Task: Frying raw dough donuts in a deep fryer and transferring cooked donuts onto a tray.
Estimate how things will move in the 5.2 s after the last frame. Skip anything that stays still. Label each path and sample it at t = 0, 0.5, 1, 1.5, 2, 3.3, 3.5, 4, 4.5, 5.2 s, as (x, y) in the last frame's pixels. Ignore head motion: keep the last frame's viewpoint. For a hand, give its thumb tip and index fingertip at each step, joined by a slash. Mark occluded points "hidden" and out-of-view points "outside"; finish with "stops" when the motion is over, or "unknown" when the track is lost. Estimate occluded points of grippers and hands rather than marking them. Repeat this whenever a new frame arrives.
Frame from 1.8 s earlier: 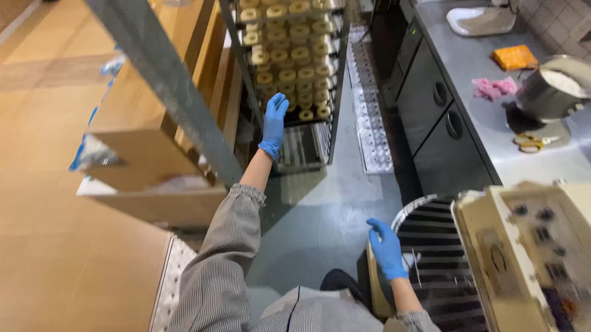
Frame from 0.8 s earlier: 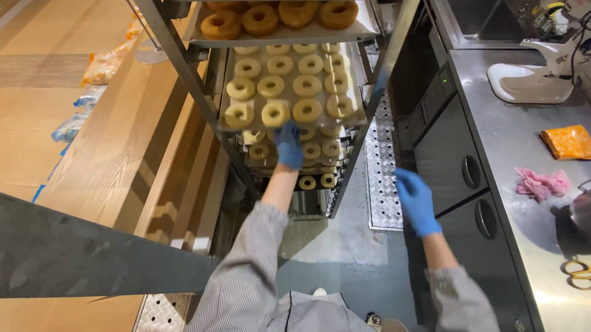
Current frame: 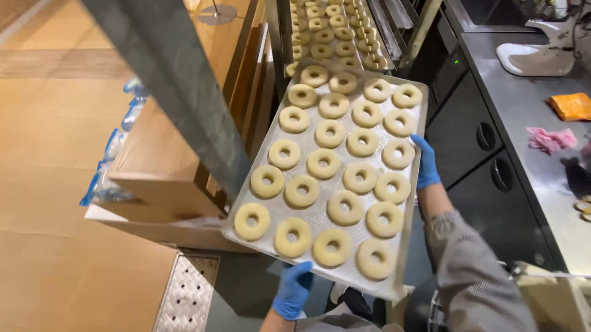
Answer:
metal baking tray: (334, 166) (358, 211) (356, 243) (362, 330) outside outside outside outside outside outside
raw dough ring: (407, 96) (407, 96) (407, 96) (407, 96) (407, 96) outside outside outside hidden hidden
raw dough ring: (400, 123) (400, 123) (400, 123) (400, 123) (400, 123) (400, 123) (400, 123) outside outside outside
left hand: (309, 265)/(304, 242) (265, 254)/(273, 244) (250, 244)/(261, 254) (270, 270)/(276, 278) (303, 319)/(300, 309) outside outside outside outside outside
right hand: (410, 137)/(392, 137) (425, 238)/(423, 226) (402, 324)/(398, 316) outside outside outside outside outside outside outside

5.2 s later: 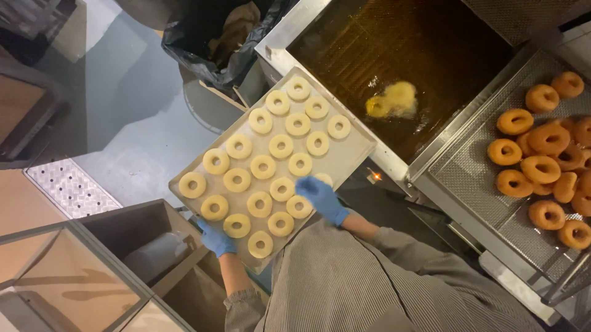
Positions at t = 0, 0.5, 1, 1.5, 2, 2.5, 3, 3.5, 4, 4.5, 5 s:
raw dough ring: (339, 126) (324, 142) (293, 174) (356, 138) (357, 54) stops
raw dough ring: (318, 143) (318, 143) (311, 154) (364, 127) (344, 67) stops
raw dough ring: (317, 107) (317, 107) (317, 107) (317, 107) (317, 114) (291, 129) (366, 90) (469, 55) stops
raw dough ring: (297, 124) (297, 124) (297, 124) (297, 124) (297, 124) (290, 132) (363, 94) (354, 111) stops
raw dough ring: (297, 89) (297, 89) (297, 89) (297, 89) (297, 89) (297, 89) (297, 89) (299, 92) (273, 104) (335, 74) (466, 71)
raw dough ring: (278, 102) (278, 102) (278, 102) (278, 102) (278, 102) (278, 102) (278, 102) (278, 102) (272, 107) (338, 78) (361, 81)
left hand: (198, 218)/(210, 211) (194, 220)/(207, 214) (215, 217)/(205, 215) (197, 226)/(213, 223) (201, 233)/(215, 224) (201, 225)/(215, 219) (202, 228)/(217, 225) (204, 229)/(218, 224) (209, 225)/(218, 226) (207, 227)/(218, 222) (210, 226)/(222, 220)
right hand: (305, 187)/(303, 178) (340, 124)/(341, 128) (314, 148)/(321, 137) (369, 110)/(379, 96) (320, 108)/(319, 108) (295, 129)/(302, 118) (369, 83)/(373, 76) (302, 91)/(299, 96) (281, 101)/(289, 89) (338, 69)/(347, 58) (271, 110)/(274, 102)

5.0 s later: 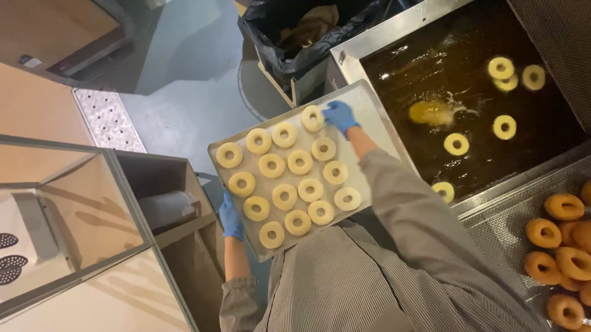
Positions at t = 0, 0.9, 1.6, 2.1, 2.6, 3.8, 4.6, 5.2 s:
raw dough ring: (312, 118) (386, 123) (450, 109) hidden hidden hidden hidden hidden
raw dough ring: (323, 148) (383, 127) (438, 121) hidden hidden hidden hidden hidden
raw dough ring: (335, 172) (335, 172) (336, 176) (342, 199) (438, 150) hidden hidden hidden
raw dough ring: (347, 198) (347, 198) (347, 198) (345, 205) (439, 154) hidden hidden hidden
raw dough ring: (284, 135) (284, 135) (284, 135) (284, 135) (284, 135) (303, 164) (438, 98) hidden
raw dough ring: (299, 162) (299, 162) (299, 162) (299, 162) (299, 162) (305, 169) (435, 107) hidden
raw dough ring: (310, 190) (310, 190) (310, 190) (310, 190) (310, 190) (310, 190) (310, 190) (323, 209)
left hand: (226, 193)/(237, 192) (227, 191)/(237, 193) (218, 193)/(226, 195) (214, 181)/(225, 179) (221, 189)/(234, 190) (233, 188)/(244, 195) (232, 192)/(243, 195) (231, 189)/(240, 200)
right hand: (324, 110)/(329, 104) (379, 129)/(395, 110) (334, 171)/(339, 161) (346, 196)/(349, 182) (432, 148)/(443, 140) (305, 163)/(308, 152) (369, 130)/(369, 128) (328, 198)/(326, 187)

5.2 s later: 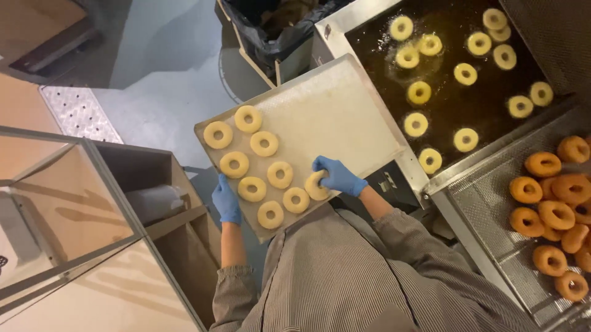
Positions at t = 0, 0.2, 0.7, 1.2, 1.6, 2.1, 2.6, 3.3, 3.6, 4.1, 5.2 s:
raw dough ring: (316, 183) (322, 187) (411, 117) (413, 98) (413, 98) (413, 98) (413, 98) hidden hidden hidden hidden
raw dough ring: (318, 190) (314, 187) (407, 130) (405, 100) (405, 100) (405, 100) hidden hidden hidden hidden hidden
raw dough ring: (248, 118) (248, 118) (248, 118) (244, 120) (247, 132) (330, 108) (405, 89) hidden hidden hidden hidden
raw dough ring: (264, 143) (264, 143) (264, 143) (264, 143) (264, 143) (328, 114) (403, 96) hidden hidden hidden hidden
raw dough ring: (280, 174) (280, 174) (280, 174) (280, 174) (280, 174) (280, 174) (280, 174) (290, 196) (317, 174) (400, 86) (404, 48)
raw dough ring: (295, 200) (295, 200) (295, 200) (295, 200) (295, 200) (295, 200) (295, 200) (291, 201) (316, 179) (404, 98) (401, 54)
raw dough ring: (218, 135) (218, 135) (218, 135) (218, 135) (218, 135) (218, 135) (218, 135) (218, 135) (218, 135) (218, 135) (271, 149)
raw dough ring: (234, 164) (234, 164) (234, 164) (234, 164) (234, 164) (234, 164) (234, 164) (234, 164) (234, 164) (234, 164) (272, 155)
left hand: (221, 175)/(231, 187) (219, 173)/(232, 182) (217, 178)/(229, 183) (226, 177)/(236, 180) (229, 176)/(237, 182) (224, 170)/(234, 182) (222, 175)/(233, 182) (223, 171)/(234, 178) (223, 172)/(233, 185) (229, 176)/(237, 189) (231, 170)/(240, 180)
right hand: (320, 178)/(318, 167) (323, 190)/(322, 176) (409, 115)/(419, 105) (257, 114)/(258, 107) (256, 126)/(256, 116) (329, 115)/(338, 103) (345, 96)/(346, 93) (294, 197)/(290, 183) (321, 176)/(323, 161) (371, 83)/(375, 76) (269, 148)/(271, 134)

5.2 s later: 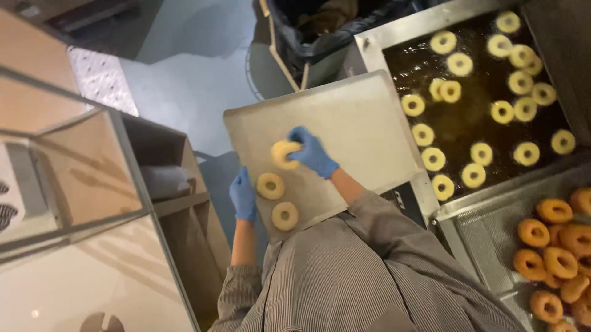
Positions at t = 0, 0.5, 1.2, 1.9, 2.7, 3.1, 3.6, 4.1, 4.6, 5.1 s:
metal baking tray: (325, 152) (316, 151) (321, 149) (317, 149) (314, 165) (307, 167) (289, 216) (334, 291) (399, 296) (457, 283)
raw dough ring: (285, 152) (419, 107) (453, 92) (453, 92) (453, 92) (453, 92) hidden hidden hidden hidden
raw dough ring: (285, 159) (419, 111) (470, 94) (470, 94) (470, 94) (470, 94) hidden hidden hidden hidden
raw dough ring: (271, 185) (271, 185) (264, 185) (277, 216) (444, 146) (468, 134) hidden hidden hidden hidden
raw dough ring: (284, 216) (284, 216) (284, 216) (276, 222) (441, 150) (458, 137) hidden hidden hidden hidden
left hand: (245, 169)/(251, 179) (235, 171)/(242, 173) (241, 166)/(249, 175) (238, 164)/(248, 172) (235, 180)/(240, 190) (229, 204)/(237, 214) (197, 244)/(203, 251) (283, 277)/(276, 284) (355, 312)/(351, 315) (415, 315)/(411, 321)
right hand: (287, 152)/(290, 139) (424, 102)/(433, 91) (267, 186)/(273, 175) (278, 218)/(274, 204) (445, 145)/(451, 137) (394, 203)/(396, 198) (340, 267)/(332, 259) outside outside outside

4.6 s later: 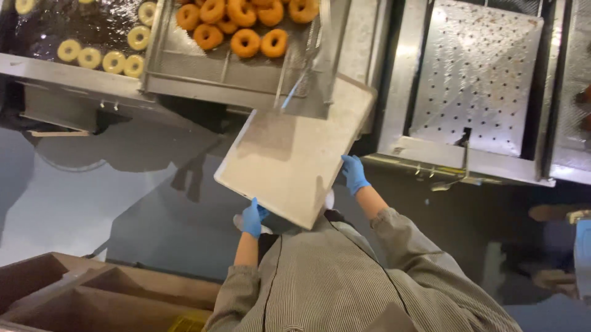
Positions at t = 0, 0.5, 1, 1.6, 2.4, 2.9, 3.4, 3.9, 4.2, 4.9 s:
metal baking tray: (295, 148) (312, 90) (342, 95) (342, 95) hidden hidden hidden hidden hidden hidden
metal tongs: (294, 90) (294, 90) (306, 90) (226, 119) outside outside outside outside (155, 16) (140, 59)
left hand: (255, 197)/(263, 201) (295, 145)/(302, 151) (231, 236)/(228, 234) (154, 230)/(151, 226) (42, 184)/(48, 183) outside outside outside outside outside
right hand: (346, 157)/(345, 155) (365, 170)/(364, 162) (294, 119)/(283, 122) (221, 151)/(224, 143) outside outside outside (169, 13)/(186, 11) (165, 32)/(182, 34) (147, 78)/(168, 81)

